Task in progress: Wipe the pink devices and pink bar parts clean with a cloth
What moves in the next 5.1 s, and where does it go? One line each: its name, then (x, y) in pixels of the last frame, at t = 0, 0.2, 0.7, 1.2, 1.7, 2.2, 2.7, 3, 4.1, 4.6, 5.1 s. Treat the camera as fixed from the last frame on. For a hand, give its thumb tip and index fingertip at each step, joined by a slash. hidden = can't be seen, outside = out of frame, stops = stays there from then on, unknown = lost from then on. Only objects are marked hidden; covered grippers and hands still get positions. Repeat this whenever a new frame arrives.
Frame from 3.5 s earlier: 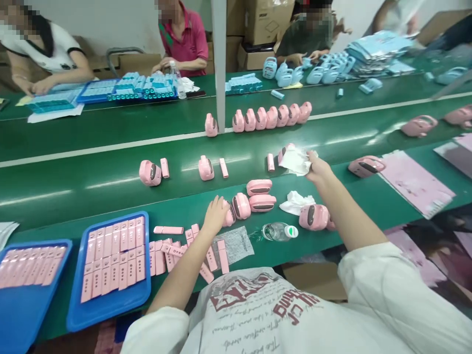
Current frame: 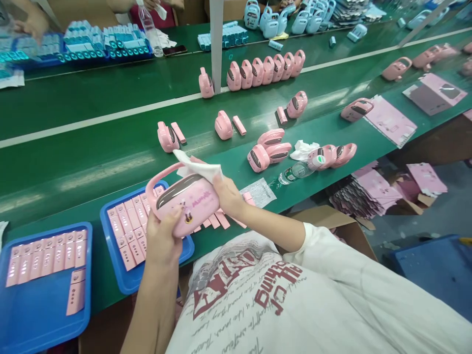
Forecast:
white wiping cloth: (199, 169) (202, 162) (174, 212) (196, 213) (215, 215) (180, 208) (218, 197) (206, 182) (209, 195) (264, 207) (268, 216)
pink device with handle: (184, 200) (184, 195) (186, 201) (188, 207) (185, 205) (170, 195) (178, 211) (181, 213) (169, 203) (124, 157) (122, 153)
left hand: (179, 204)/(172, 189) (154, 195)/(172, 186) unknown
right hand: (215, 176)/(187, 167) (217, 168)/(190, 161) (190, 243)/(168, 242) unknown

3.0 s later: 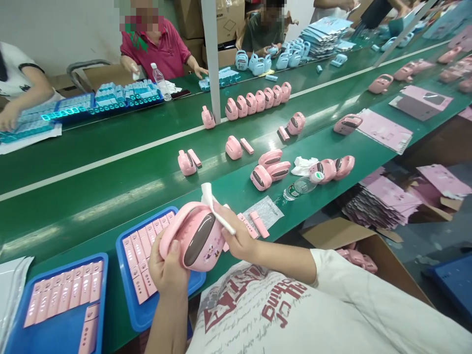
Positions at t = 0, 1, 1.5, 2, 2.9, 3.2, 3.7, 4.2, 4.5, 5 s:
white wiping cloth: (215, 206) (218, 218) (272, 225) (278, 234) (270, 242) (266, 239) (271, 220) (218, 199) (195, 238) (231, 216)
pink device with handle: (195, 237) (181, 229) (141, 185) (142, 182) (144, 178) stops
pink device with handle: (260, 178) (260, 178) (260, 178) (260, 178) (260, 178) (260, 178) (249, 178) (209, 214) (200, 216) (201, 243)
pink bar part: hidden hidden (201, 215) (201, 215) (159, 167) (172, 175) stops
left hand: (177, 235)/(170, 226) (173, 224)/(169, 211) (140, 176)/(138, 176) unknown
right hand: (222, 231)/(207, 210) (229, 220)/(212, 217) (274, 219)/(264, 214) (280, 226)/(271, 221) (267, 234)/(258, 230) (263, 232)/(254, 227) (279, 209)/(269, 213) (219, 225)/(205, 210) (212, 248)/(194, 237) (226, 246)/(207, 216)

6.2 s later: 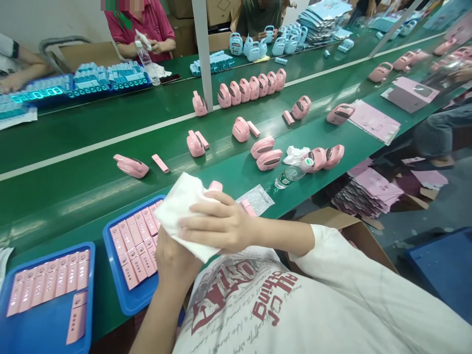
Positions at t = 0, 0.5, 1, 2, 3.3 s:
white wiping cloth: (188, 212) (204, 190) (258, 151) (213, 187) (204, 187)
pink device with handle: (199, 218) (205, 218) (193, 218) (199, 207) (209, 213)
right hand: (204, 234)/(183, 223) (198, 209)/(201, 213) (282, 127)/(258, 130) (226, 211)/(207, 187) (216, 186)/(213, 185)

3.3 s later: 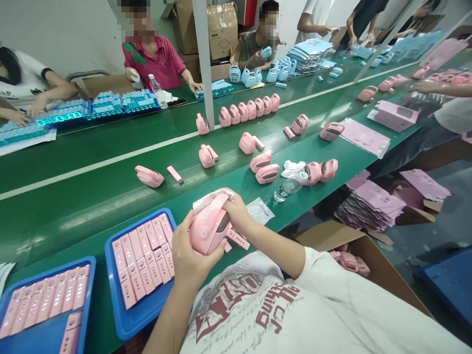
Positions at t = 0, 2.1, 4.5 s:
white wiping cloth: (206, 200) (265, 231) (294, 205)
pink device with handle: (211, 225) (99, 196) (99, 196)
pink device with handle: (267, 173) (267, 173) (256, 198)
right hand: (218, 199)/(215, 198) (265, 219)/(263, 222) (284, 187)/(269, 190)

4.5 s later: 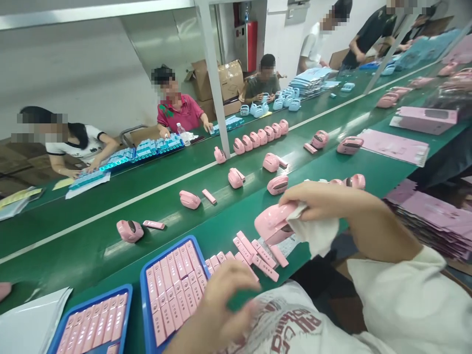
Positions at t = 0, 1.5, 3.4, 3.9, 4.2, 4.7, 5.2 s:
white wiping cloth: (316, 229) (211, 237) (228, 247) (243, 221) (247, 216) (240, 250) (240, 241)
pink device with handle: (277, 222) (203, 264) (233, 243) (231, 245) (228, 238) (222, 237) (238, 246)
left hand: (254, 307)/(256, 282) (222, 267)/(196, 244) (244, 269)/(223, 244) (230, 255)/(216, 239) (211, 242)/(221, 236) (206, 246)/(219, 232) (226, 257)/(218, 231)
right hand: (302, 211)/(288, 215) (229, 274)/(207, 256) (236, 268)/(217, 261) (256, 250)/(232, 230) (261, 231)/(243, 214) (247, 276)/(230, 260) (256, 223)/(233, 233)

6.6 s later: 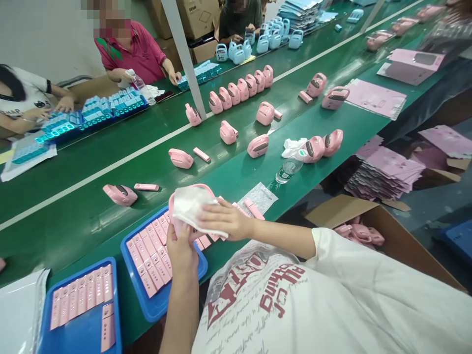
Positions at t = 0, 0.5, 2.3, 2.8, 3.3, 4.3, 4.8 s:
white wiping cloth: (196, 209) hidden (250, 193) (253, 191) (245, 198) (243, 199) (236, 202)
pink device with handle: (190, 211) (200, 216) (85, 226) (87, 215) stops
pink bar part: hidden hidden (226, 216) (226, 216) (225, 213) (104, 210) (105, 208)
left hand: (187, 221)/(182, 211) (206, 228)/(183, 213) (78, 212)/(80, 213) unknown
right hand: (215, 232)/(196, 221) (217, 192)/(211, 202) (250, 190)/(248, 193) (253, 187)/(251, 190) (246, 194)/(245, 199) (243, 196)/(242, 200) (236, 197)/(236, 202)

